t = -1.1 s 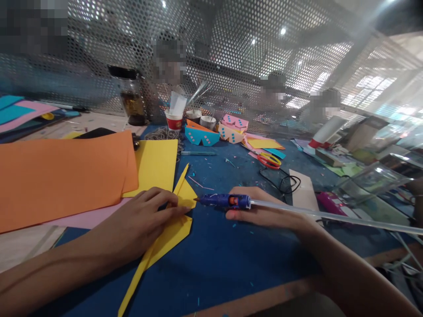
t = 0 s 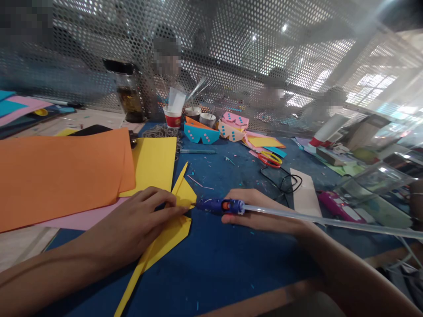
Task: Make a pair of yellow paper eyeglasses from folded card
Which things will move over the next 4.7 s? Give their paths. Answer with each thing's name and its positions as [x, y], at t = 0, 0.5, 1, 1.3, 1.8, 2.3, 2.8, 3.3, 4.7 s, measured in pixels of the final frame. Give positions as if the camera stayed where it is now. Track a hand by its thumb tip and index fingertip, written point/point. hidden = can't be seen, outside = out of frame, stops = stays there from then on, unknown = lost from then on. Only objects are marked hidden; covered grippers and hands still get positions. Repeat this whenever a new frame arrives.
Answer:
blue hot glue gun: [221, 206] [227, 203] [224, 223] [222, 223] [222, 223] [220, 222] [221, 222] [222, 221] [228, 211]
right hand: [220, 224]/[230, 216] [223, 224]/[234, 217] [224, 245]/[227, 230] [222, 243]/[225, 228] [222, 243]/[227, 229] [220, 242]/[230, 230] [222, 240]/[230, 228] [223, 240]/[235, 227] [222, 233]/[233, 221]

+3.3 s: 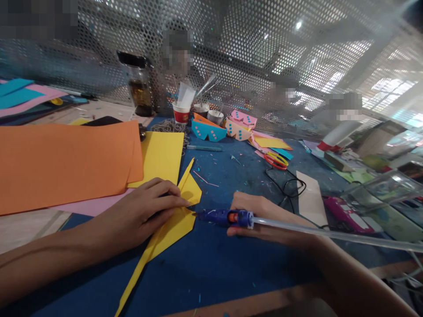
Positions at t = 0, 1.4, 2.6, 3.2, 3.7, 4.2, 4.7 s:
blue hot glue gun: [226, 217] [233, 208] [234, 199] [234, 197] [235, 196] stops
left hand: [173, 205]/[191, 207] [174, 205]/[190, 208] [166, 208]/[191, 213] [164, 211]/[193, 214] [167, 207]/[188, 208] [165, 208]/[192, 207] [170, 207]/[195, 205]
right hand: [226, 237]/[239, 225] [227, 229]/[237, 218] [227, 222]/[234, 214] [228, 219]/[234, 211] [229, 218]/[234, 210] [229, 218]/[234, 210] [228, 213]/[232, 206]

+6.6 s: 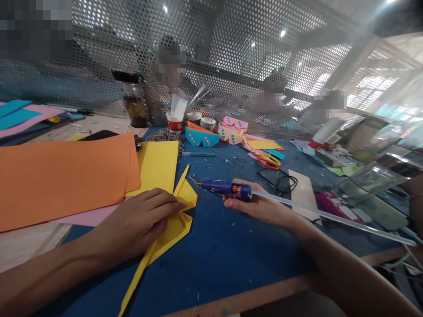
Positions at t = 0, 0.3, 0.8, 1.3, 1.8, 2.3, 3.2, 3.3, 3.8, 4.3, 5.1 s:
left hand: [165, 210]/[187, 209] [164, 212]/[183, 215] [169, 216]/[189, 220] [166, 216]/[188, 220] [159, 216]/[189, 219] [156, 218]/[189, 220] [156, 217]/[190, 220] [158, 216]/[190, 220] [159, 214]/[192, 221] [160, 212]/[191, 211] [164, 217]/[191, 214]
right hand: [222, 205]/[227, 200] [223, 198]/[228, 193] [224, 200]/[226, 193] [230, 194]/[230, 187] [237, 193]/[235, 179] [236, 191]/[235, 180] [239, 193]/[234, 180] [239, 193]/[234, 180] [239, 194]/[233, 182] [239, 194]/[233, 179] [207, 212]/[191, 210]

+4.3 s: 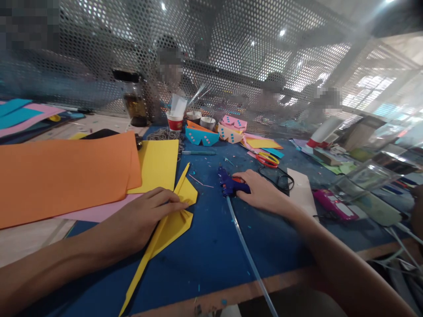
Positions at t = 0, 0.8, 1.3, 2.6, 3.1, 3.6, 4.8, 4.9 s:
left hand: [161, 208]/[192, 208] [165, 213]/[191, 211] [164, 212]/[190, 211] [163, 211]/[194, 207] [164, 210]/[194, 207] [169, 206]/[192, 208] [174, 197]/[179, 192] [175, 198]/[179, 191]
right hand: [238, 191]/[232, 177] [207, 208]/[192, 206] [206, 208]/[192, 206] [205, 202]/[191, 202] [210, 198]/[195, 199] [211, 198]/[195, 200] [230, 171]/[225, 167] [235, 176]/[232, 171]

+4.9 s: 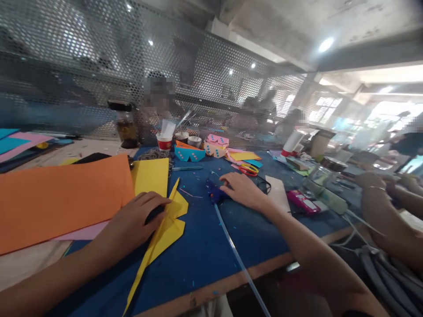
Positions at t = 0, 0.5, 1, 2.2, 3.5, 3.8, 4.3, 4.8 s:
blue hot glue gun: [216, 191] [222, 187] [240, 179] stops
yellow folded paper eyeglasses: [165, 225] [165, 225] [165, 225] [159, 236] [164, 231] stops
teal marker pen: [190, 168] [190, 168] [190, 168] [183, 169] [185, 210] [183, 208] [202, 188] [198, 201]
translucent pen cap: [176, 169] [176, 169] [176, 169] [175, 170] [170, 213] [168, 211] [160, 197] [165, 198]
left hand: [167, 210]/[171, 205] [169, 211]/[170, 204] [170, 212]/[174, 205] [173, 218]/[177, 212] [173, 214]/[175, 210] [162, 207]/[164, 211] [163, 196]/[164, 191] [171, 220]/[174, 218]
right hand: [220, 186]/[218, 182] [228, 192]/[224, 181] [247, 184]/[244, 178] [185, 174]/[185, 167] [179, 216]/[177, 222] [186, 210]/[184, 211] [208, 183]/[194, 183] [205, 202]/[190, 199]

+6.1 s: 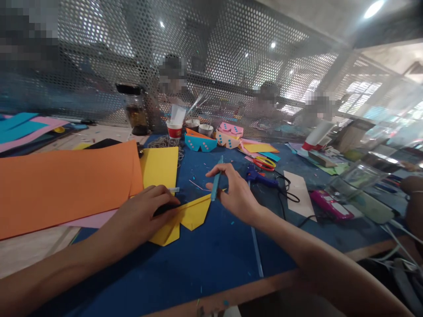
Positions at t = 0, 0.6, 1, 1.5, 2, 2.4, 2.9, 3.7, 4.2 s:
yellow folded paper eyeglasses: [176, 218] [162, 191] [143, 176] [152, 178] [162, 181] [172, 194] [172, 206] [177, 205] [177, 205]
teal marker pen: [216, 180] [235, 171] [221, 182] [215, 192] [218, 192] [223, 191] [230, 182] [234, 203] [232, 205]
left hand: [180, 209]/[178, 207] [164, 184]/[161, 179] [139, 174]/[140, 165] unknown
right hand: [208, 185]/[210, 176] [222, 170]/[230, 161] [203, 188]/[216, 173] [192, 206]/[208, 183] [196, 203]/[209, 184] [207, 198]/[214, 186] [215, 182]/[218, 180] [215, 201]/[218, 207] [214, 203]/[216, 209]

